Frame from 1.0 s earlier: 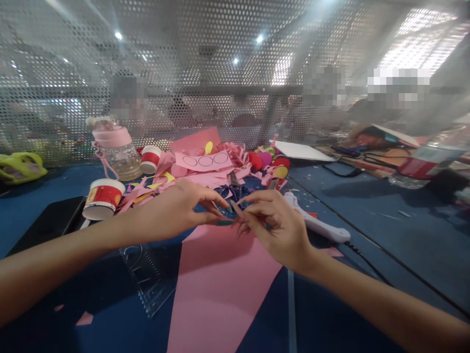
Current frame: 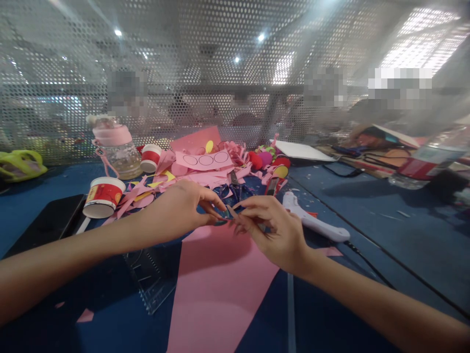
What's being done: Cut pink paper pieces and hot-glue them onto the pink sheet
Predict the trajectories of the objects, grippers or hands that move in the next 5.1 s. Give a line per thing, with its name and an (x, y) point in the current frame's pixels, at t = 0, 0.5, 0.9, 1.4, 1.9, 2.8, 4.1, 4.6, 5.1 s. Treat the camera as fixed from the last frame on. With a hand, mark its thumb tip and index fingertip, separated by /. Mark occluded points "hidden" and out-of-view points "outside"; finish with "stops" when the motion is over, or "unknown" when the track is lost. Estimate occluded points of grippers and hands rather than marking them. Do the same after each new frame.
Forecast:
left hand: (222, 219)/(228, 215) (223, 222)/(229, 212) (220, 218)/(228, 211) (218, 227)/(227, 208) (212, 168)/(210, 171) (201, 181)/(198, 178) (210, 212)/(216, 216) (215, 221)/(211, 223) (216, 224)/(214, 225)
right hand: (241, 216)/(238, 217) (242, 214)/(240, 209) (239, 216)/(236, 215) (237, 220)/(232, 216) (243, 197)/(249, 192) (239, 196)/(245, 192) (236, 208)/(233, 225) (234, 210)/(232, 227) (235, 212)/(231, 226)

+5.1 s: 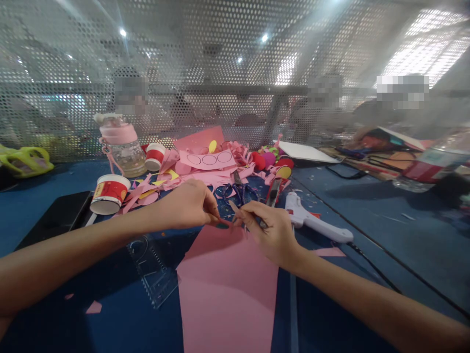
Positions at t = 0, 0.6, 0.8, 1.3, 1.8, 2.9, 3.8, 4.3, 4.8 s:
large pink paper sheet: (228, 285) (226, 286) (225, 286) (226, 286) (225, 286) (225, 284) (219, 285) (218, 278) (223, 276)
left hand: (221, 222)/(219, 223) (215, 218)/(222, 219) (210, 215)/(231, 205) (214, 228)/(230, 201) (218, 228)/(232, 206) (220, 224)/(227, 211) (215, 225)/(227, 210) (212, 205)/(223, 190) (204, 209)/(211, 202)
right hand: (240, 210)/(236, 224) (237, 213)/(244, 230) (235, 213)/(239, 227) (239, 212)/(239, 225) (239, 212)/(240, 226) (237, 218)/(250, 239) (236, 224)/(241, 239) (221, 221)/(229, 205) (227, 228)/(235, 230)

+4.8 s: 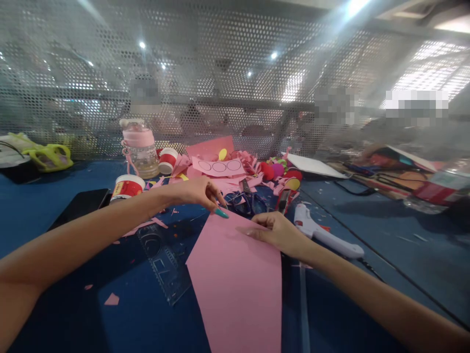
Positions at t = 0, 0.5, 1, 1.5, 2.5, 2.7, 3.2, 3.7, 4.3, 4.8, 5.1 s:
large pink paper sheet: (236, 280) (245, 284) (239, 285) (219, 282) (218, 282) (219, 283) (225, 290) (224, 287) (223, 288) (227, 289) (227, 289)
left hand: (219, 214)/(225, 208) (220, 221)/(222, 216) (221, 225)/(224, 218) (216, 218)/(231, 202) (215, 227)/(221, 213) (215, 229)/(221, 213) (217, 233)/(226, 215) (220, 229)/(227, 217) (219, 229)/(226, 215) (216, 227)/(227, 221) (213, 226)/(227, 221)
right hand: (242, 234)/(248, 237) (247, 244)/(259, 244) (244, 244)/(255, 242) (232, 206)/(237, 222) (231, 209)/(233, 219) (232, 210)/(232, 219) (223, 221)/(216, 211) (228, 217)/(223, 220) stops

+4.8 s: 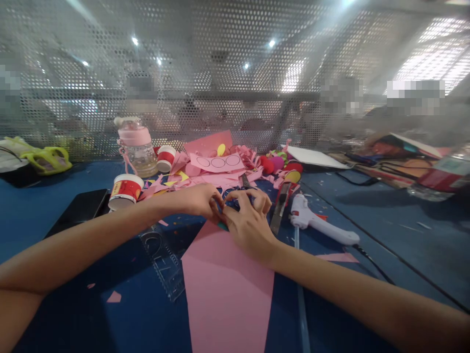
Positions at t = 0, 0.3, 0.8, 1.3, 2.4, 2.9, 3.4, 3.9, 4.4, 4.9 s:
large pink paper sheet: (228, 283) (228, 283) (231, 282) (237, 284) (239, 284) (235, 283) (235, 281) (232, 281) (238, 282) (237, 283)

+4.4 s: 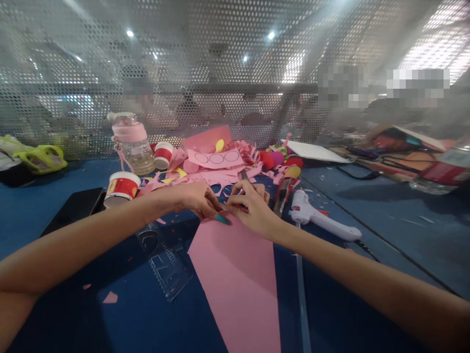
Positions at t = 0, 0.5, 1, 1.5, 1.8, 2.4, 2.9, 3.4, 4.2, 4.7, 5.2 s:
large pink paper sheet: (237, 280) (236, 281) (236, 281) (234, 279) (232, 277) (228, 276) (230, 279) (231, 276) (231, 273) stops
left hand: (217, 219)/(223, 216) (220, 224)/(222, 219) (220, 224)/(220, 214) (230, 255)/(230, 231) (228, 274)/(237, 252) (233, 272)/(240, 252) (243, 269)/(224, 231) (243, 257)/(224, 225) (249, 260)/(225, 211) stops
right hand: (224, 206)/(226, 212) (225, 205)/(227, 212) (226, 207)/(228, 212) (234, 199)/(234, 199) (234, 236)/(217, 216) (217, 229)/(213, 198) (235, 220)/(222, 193) (234, 227)/(221, 201) (235, 226)/(225, 195) (237, 221)/(228, 193) (235, 226)/(226, 197)

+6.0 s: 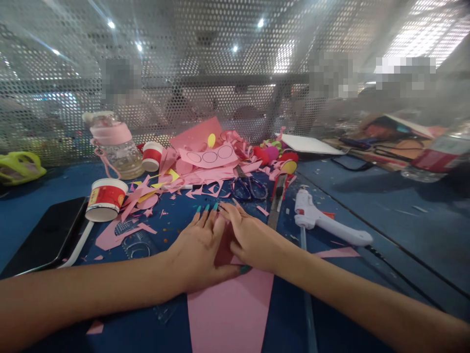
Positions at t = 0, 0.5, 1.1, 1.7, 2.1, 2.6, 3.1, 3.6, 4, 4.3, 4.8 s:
left hand: (241, 269)/(226, 216) (237, 267)/(222, 226) (245, 271)/(225, 220) (242, 274)/(228, 222) (242, 275)/(226, 218) (243, 271)/(229, 217) (240, 271)/(229, 224) (242, 275)/(230, 220) (239, 270)/(232, 223) (239, 272)/(231, 230) (240, 275)/(229, 228)
right hand: (236, 238)/(217, 212) (235, 238)/(218, 207) (230, 233)/(220, 203) (232, 237)/(219, 203) (229, 237)/(219, 204) (231, 237)/(217, 211) (233, 236)/(219, 218) (233, 236)/(220, 206) (236, 238)/(220, 221) (236, 240)/(216, 213) (231, 234)/(219, 215)

